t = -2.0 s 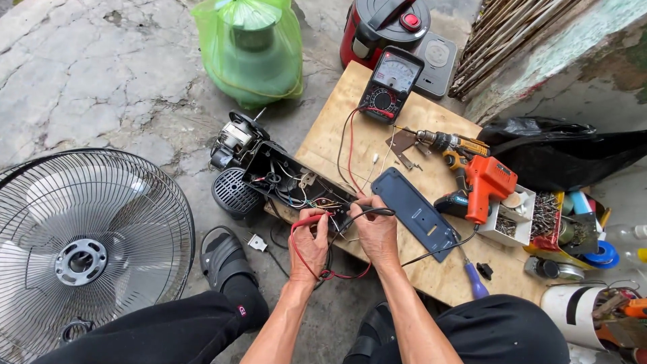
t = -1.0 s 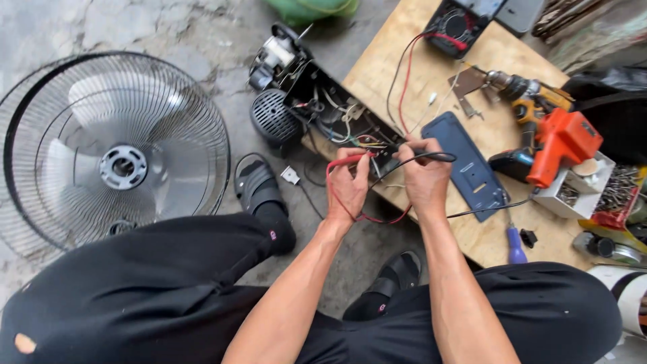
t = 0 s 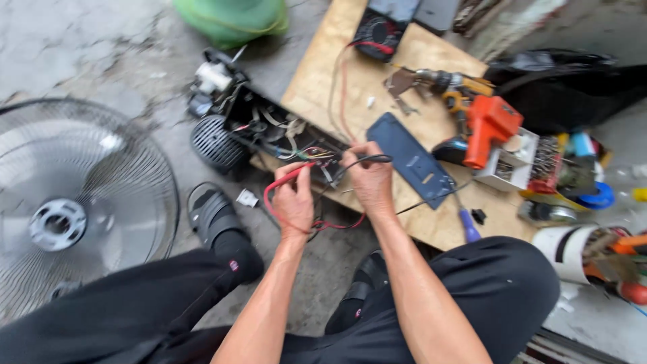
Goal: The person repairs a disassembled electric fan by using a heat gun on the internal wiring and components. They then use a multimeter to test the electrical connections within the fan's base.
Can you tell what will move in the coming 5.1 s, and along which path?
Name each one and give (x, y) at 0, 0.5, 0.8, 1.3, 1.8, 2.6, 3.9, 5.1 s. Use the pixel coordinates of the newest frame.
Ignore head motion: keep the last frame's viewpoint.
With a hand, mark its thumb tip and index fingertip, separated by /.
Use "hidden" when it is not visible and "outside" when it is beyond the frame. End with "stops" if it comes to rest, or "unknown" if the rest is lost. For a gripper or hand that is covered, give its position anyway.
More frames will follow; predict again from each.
red multimeter probe: (293, 174) (286, 177) (316, 181) (308, 202) (310, 207) (333, 206) (406, 160) (371, 181)
black multimeter probe: (370, 159) (366, 161) (366, 161) (363, 167) (365, 165) (384, 217) (393, 137) (366, 143)
black fan base with wiring and motor: (286, 136) (286, 136) (286, 136) (286, 136) (286, 136) (286, 136) (292, 127) (294, 122)
left hand: (305, 167)/(301, 161) (307, 164)/(302, 161) (322, 175)/(325, 158) (309, 201)/(313, 186) (317, 214)/(290, 201) (338, 208)/(337, 186) (282, 136)/(276, 134) (266, 117)/(254, 115)
right hand: (348, 153)/(350, 152) (349, 155)/(353, 153) (354, 159)/(357, 158) (347, 158)/(348, 156) (346, 162)/(349, 156) (371, 265)/(383, 181) (388, 141)/(390, 141) (359, 144)/(358, 156)

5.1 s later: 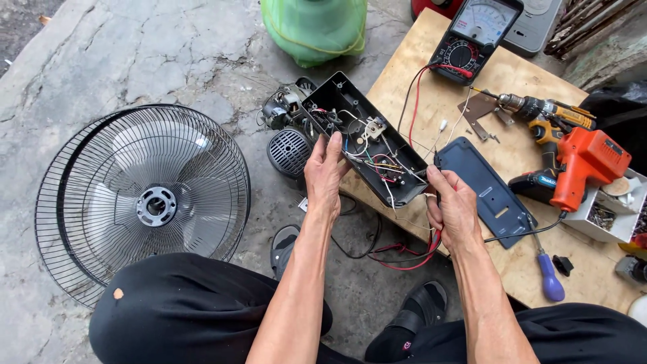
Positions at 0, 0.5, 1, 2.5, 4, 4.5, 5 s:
red multimeter probe: (439, 207) (437, 210) (436, 211) (426, 213) (453, 193) (439, 214) (439, 214)
black multimeter probe: (438, 167) (435, 171) (435, 170) (425, 172) (443, 168) (448, 195) (448, 195)
left hand: (341, 133)/(328, 130) (368, 157)/(337, 138) (387, 179)/(338, 151) (361, 144)/(334, 148) (388, 182)/(393, 164) (393, 157)/(396, 152) (392, 162)/(391, 159)
right hand: (430, 167)/(428, 179) (427, 171)/(426, 181) (429, 168)/(426, 177) (423, 173)/(418, 185) (447, 169)/(444, 178) (573, 208)/(558, 218) (557, 176)/(570, 189)

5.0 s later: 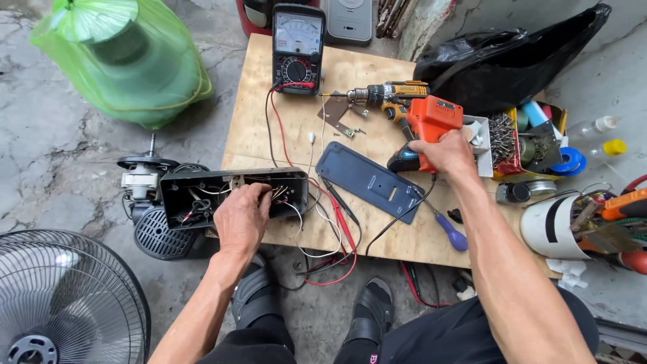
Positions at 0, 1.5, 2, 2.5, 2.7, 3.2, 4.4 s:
orange soldering gun: (435, 121) (523, 171) (522, 174) (535, 210) (495, 222) (356, 213) (343, 208)
right hand: (412, 149)/(427, 155) (492, 189)/(492, 208) (491, 189)/(489, 207) (491, 212)/(481, 225) (449, 218)/(443, 239) (324, 232)/(331, 247) (313, 230)/(318, 240)

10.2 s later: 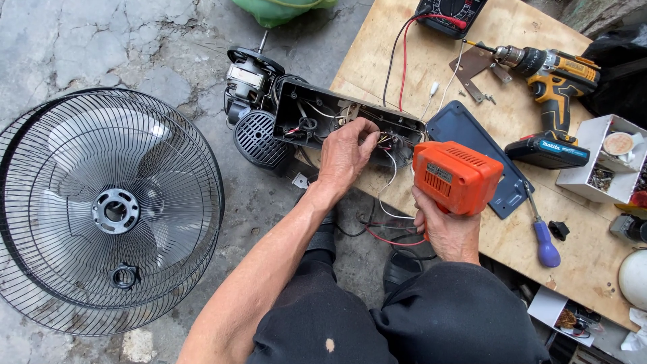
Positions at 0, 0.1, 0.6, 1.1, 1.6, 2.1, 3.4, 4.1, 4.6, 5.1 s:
orange soldering gun: (456, 178) (457, 179) (456, 179) (475, 185) (507, 194) (552, 207) (579, 223) outside outside outside
left hand: (377, 136)/(378, 133) (377, 136)/(378, 133) (377, 136)/(377, 134) (377, 136)/(377, 134) (377, 136)/(377, 134) (374, 137)/(375, 135) (377, 136)/(379, 134) (379, 139)/(379, 134) (378, 137)/(378, 134) (393, 149)/(388, 139)
right hand: (413, 190)/(418, 204) (414, 190)/(419, 204) (414, 190)/(418, 204) (425, 188)/(428, 207) (450, 193)/(448, 193) (496, 193)/(491, 194) (529, 201)/(515, 200) (618, 219)/(599, 229) (624, 213)/(603, 227) (633, 215)/(610, 227)

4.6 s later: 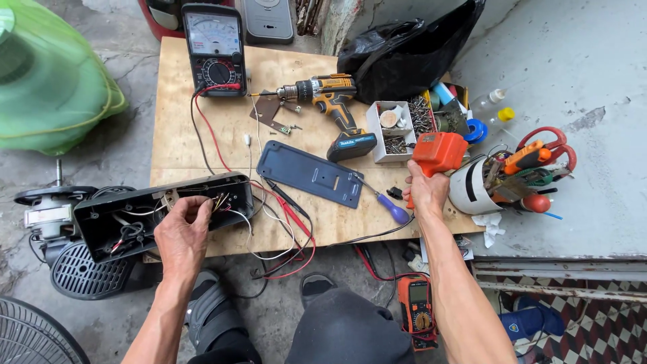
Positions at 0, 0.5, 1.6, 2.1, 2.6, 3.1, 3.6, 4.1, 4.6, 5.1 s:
orange soldering gun: (439, 155) (440, 155) (331, 213) (316, 209) (316, 215) (316, 215) (316, 215) (316, 215) (317, 209) (307, 207)
white divided box of screws and flux: (391, 131) (391, 131) (391, 131) (391, 131) (392, 130) (380, 128) (300, 110) (295, 120) stops
left hand: (209, 203)/(208, 200) (224, 207)/(214, 201) (221, 213)/(219, 209) (222, 212)/(219, 210) (221, 210)/(217, 210) (220, 214)/(220, 213) (219, 210)/(216, 211) (215, 212)/(211, 206) stops
right hand: (411, 162)/(408, 177) (413, 161)/(409, 177) (313, 221)/(305, 237) (310, 215)/(314, 239) (411, 151)/(412, 151) (399, 157)/(392, 155) (317, 141)/(316, 136) (352, 212)/(347, 218) (300, 220)/(298, 234) (281, 236)/(287, 239)

